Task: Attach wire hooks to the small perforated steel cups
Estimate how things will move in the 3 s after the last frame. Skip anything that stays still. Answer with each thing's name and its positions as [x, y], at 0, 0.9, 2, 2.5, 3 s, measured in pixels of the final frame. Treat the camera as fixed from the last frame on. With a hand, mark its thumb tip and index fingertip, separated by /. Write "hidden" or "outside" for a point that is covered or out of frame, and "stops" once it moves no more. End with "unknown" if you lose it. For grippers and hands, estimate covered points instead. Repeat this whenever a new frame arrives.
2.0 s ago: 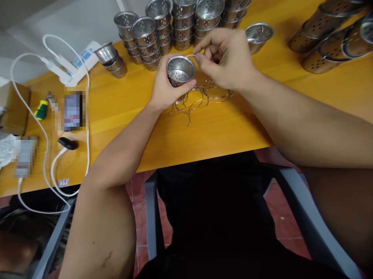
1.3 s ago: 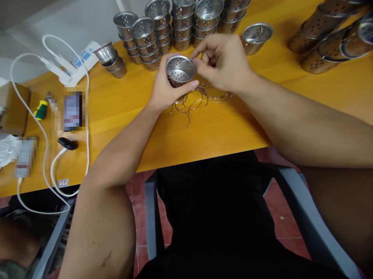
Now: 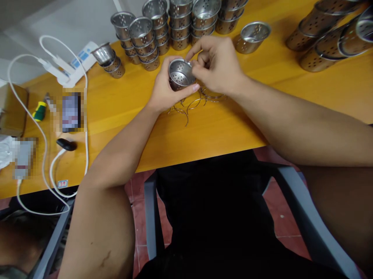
perforated steel cup: [181, 74] [178, 74] [174, 70] [176, 72] [179, 77]
curved wire hook: [190, 63] [182, 71] [179, 72] hidden hidden
left hand: [197, 91]/[184, 62] [192, 87]/[182, 65] [188, 79]/[178, 59] [187, 85]/[183, 61] [192, 90]/[186, 71]
right hand: [190, 71]/[187, 66] [176, 78]/[188, 73] [184, 68]/[183, 67] [181, 82]/[182, 83] [181, 89]/[189, 86]

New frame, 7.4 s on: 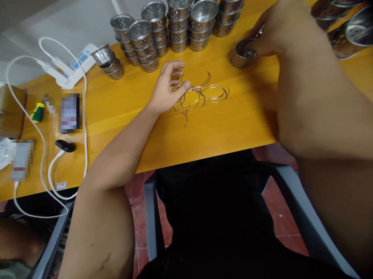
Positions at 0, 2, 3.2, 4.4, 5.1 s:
perforated steel cup: [243, 53] [272, 15] stops
perforated steel cup: [203, 16] [203, 16] [206, 20] [173, 71] [169, 68]
perforated steel cup: [199, 43] [199, 43] [197, 53] [201, 55] [201, 55]
left hand: [186, 86]/[184, 68] [187, 85]/[184, 66] [186, 83]/[184, 66] [186, 81]/[167, 50] [180, 73]/[160, 53]
right hand: [248, 53]/[248, 39] [220, 35]/outside [208, 48]/[208, 40] [208, 58]/[212, 46] [199, 90]/[199, 77]

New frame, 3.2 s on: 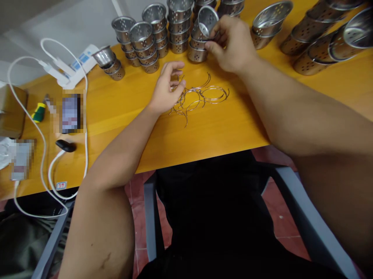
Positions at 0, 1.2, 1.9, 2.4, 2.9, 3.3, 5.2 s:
perforated steel cup: [206, 22] [174, 72] [170, 69] [169, 69] [167, 67] [166, 66] [173, 67]
perforated steel cup: [199, 40] [204, 37] stops
curved wire hook: hidden hidden hidden hidden [180, 94] [185, 91] [198, 48]
left hand: [186, 84]/[184, 67] [186, 82]/[167, 51] [180, 74]/[160, 54] [177, 73]/[165, 59] [178, 71]/[160, 57] [179, 77]/[160, 56] [183, 80]/[170, 51]
right hand: [208, 50]/[208, 41] [208, 59]/[212, 48] [199, 90]/[200, 78] [181, 100]/[177, 99] [183, 97]/[181, 100] [185, 94]/[186, 93] [189, 54]/[197, 54]

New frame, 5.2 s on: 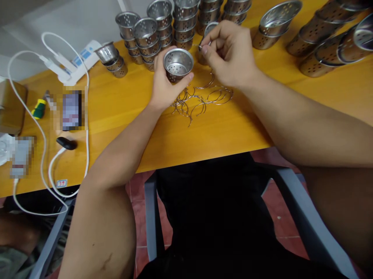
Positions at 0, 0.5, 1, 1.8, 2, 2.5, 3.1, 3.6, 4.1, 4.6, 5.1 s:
perforated steel cup: [178, 65] [180, 67] [180, 71] [187, 73] [187, 73] [188, 73] [185, 76] [186, 76] [181, 72] stops
curved wire hook: [205, 47] [193, 57] [195, 55] [194, 60] [194, 61] [194, 62] [190, 76] [188, 77] [184, 72] hidden hidden
left hand: [187, 79]/[175, 49] [193, 83]/[177, 53] [193, 85]/[180, 58] [201, 89]/[187, 60] [201, 89]/[187, 60] [201, 91]/[187, 61] [195, 90]/[189, 67] [196, 91]/[188, 64] [192, 83]/[182, 59] [190, 86]/[183, 58] [188, 84]/[181, 56]
right hand: [195, 52]/[203, 53] [192, 62]/[198, 62] [191, 60]/[198, 60] [193, 64]/[194, 64] [194, 66]/[192, 63] [191, 68]/[191, 63] [194, 72]/[199, 72] [185, 84]/[195, 75] [188, 69]/[191, 59] [186, 87]/[184, 82] [187, 86]/[183, 80]

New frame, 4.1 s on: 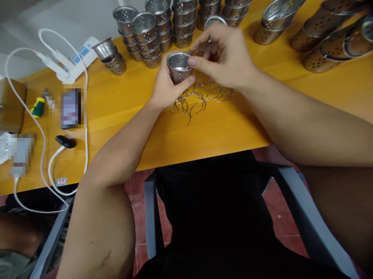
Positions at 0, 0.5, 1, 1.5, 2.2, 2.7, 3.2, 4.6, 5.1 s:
perforated steel cup: [283, 12] [283, 12] [283, 12] [283, 12] [283, 12] [277, 13] [274, 13] [288, 7] [288, 7]
perforated steel cup: [180, 67] [181, 66] [181, 64] [191, 69] [259, 51] [266, 53] stops
perforated steel cup: [215, 24] [215, 24] [215, 24] [215, 24] [215, 24] [215, 24] [215, 24] [180, 56] [177, 59]
perforated steel cup: hidden [207, 47] [207, 47] [207, 47] [207, 47] [207, 47] [207, 47] [176, 73] [173, 75]
left hand: [191, 80]/[181, 54] [189, 83]/[181, 53] [188, 80]/[180, 51] [196, 87]/[188, 53] [194, 80]/[187, 53] [194, 80]/[188, 61] [195, 81]/[191, 65] [186, 76]/[172, 41] [185, 72]/[172, 46]
right hand: [187, 64]/[190, 54] [185, 84]/[183, 78] [186, 83]/[182, 76] [183, 86]/[171, 58] [252, 69]/[257, 53] unknown

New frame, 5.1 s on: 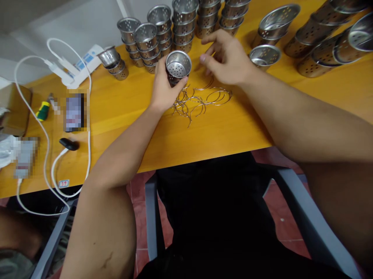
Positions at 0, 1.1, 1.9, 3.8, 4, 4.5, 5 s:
perforated steel cup: [263, 58] [280, 51] [279, 54] stops
perforated steel cup: [178, 67] [182, 63] [178, 60] [177, 68] [178, 69] [186, 72] [182, 73]
curved wire hook: hidden hidden [192, 88] [206, 51] [203, 52] [195, 60] [188, 75]
left hand: [185, 77]/[173, 53] [189, 80]/[178, 50] [185, 74]/[170, 51] [188, 80]/[177, 51] [192, 79]/[178, 54] [199, 91]/[184, 58] [191, 84]/[185, 62]
right hand: [198, 62]/[199, 46] [202, 95]/[197, 82] [195, 92]/[194, 90] [195, 57]/[206, 54] [193, 59]/[203, 56] [190, 67]/[196, 65] [187, 73]/[188, 70]

